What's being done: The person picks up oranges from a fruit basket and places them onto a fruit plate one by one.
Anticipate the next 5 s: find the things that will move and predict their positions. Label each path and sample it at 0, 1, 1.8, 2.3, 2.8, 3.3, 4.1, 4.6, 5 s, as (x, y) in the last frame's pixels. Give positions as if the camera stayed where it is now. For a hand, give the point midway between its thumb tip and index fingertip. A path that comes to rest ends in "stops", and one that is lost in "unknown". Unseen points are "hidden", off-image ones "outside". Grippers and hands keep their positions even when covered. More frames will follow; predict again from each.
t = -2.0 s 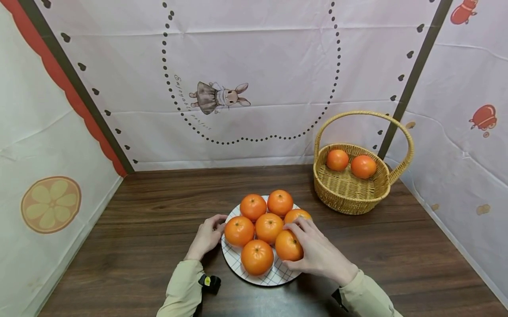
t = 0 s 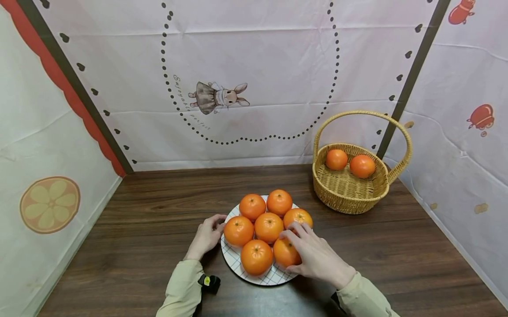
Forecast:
orange: (363, 166) (363, 166) (363, 166) (359, 163) (359, 166) (359, 178) (356, 178) (353, 168) (351, 163)
right hand: (272, 253) (287, 218) (338, 161) (341, 163) (342, 166) (342, 176) (341, 174) (334, 164) (334, 154)

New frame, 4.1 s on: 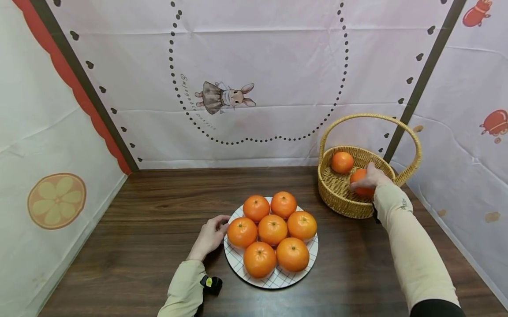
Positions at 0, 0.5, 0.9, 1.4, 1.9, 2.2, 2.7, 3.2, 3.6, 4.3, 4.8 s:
orange: (363, 182) (360, 172) (359, 167) (352, 162) (328, 167) (308, 179) (295, 187) (285, 191) (277, 196) (272, 200) (272, 200)
right hand: (347, 177) (341, 167) (341, 157) (337, 154) (309, 164) (291, 173) (279, 182) (268, 191) (259, 200) (255, 205) (256, 201)

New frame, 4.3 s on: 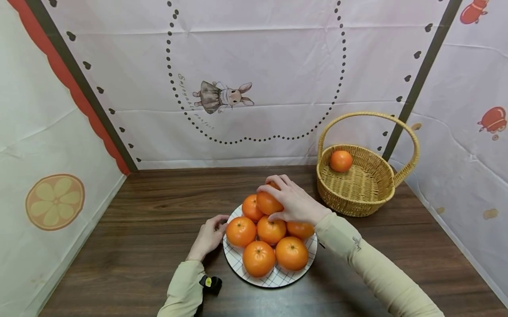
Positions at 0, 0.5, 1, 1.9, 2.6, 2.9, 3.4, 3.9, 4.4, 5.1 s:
orange: (341, 161) (341, 161) (341, 161) (341, 161) (340, 161) (340, 161) (340, 161) (338, 163) (336, 176) (338, 179)
right hand: (253, 204) (255, 200) (255, 199) (327, 154) (327, 160) (326, 162) (326, 164) (327, 164) (319, 172) (322, 179)

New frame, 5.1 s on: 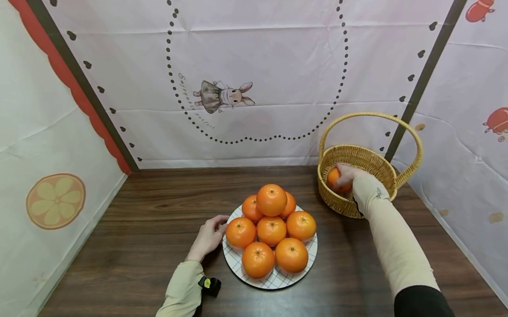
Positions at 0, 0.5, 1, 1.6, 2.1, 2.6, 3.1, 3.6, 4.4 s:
orange: (339, 180) (345, 185) (347, 186) (350, 182) (342, 175) (335, 180) (317, 195) (293, 212) (275, 229)
right hand: (323, 179) (324, 184) (326, 182) (331, 176) (327, 171) (320, 176) (299, 189) (277, 208) (259, 225)

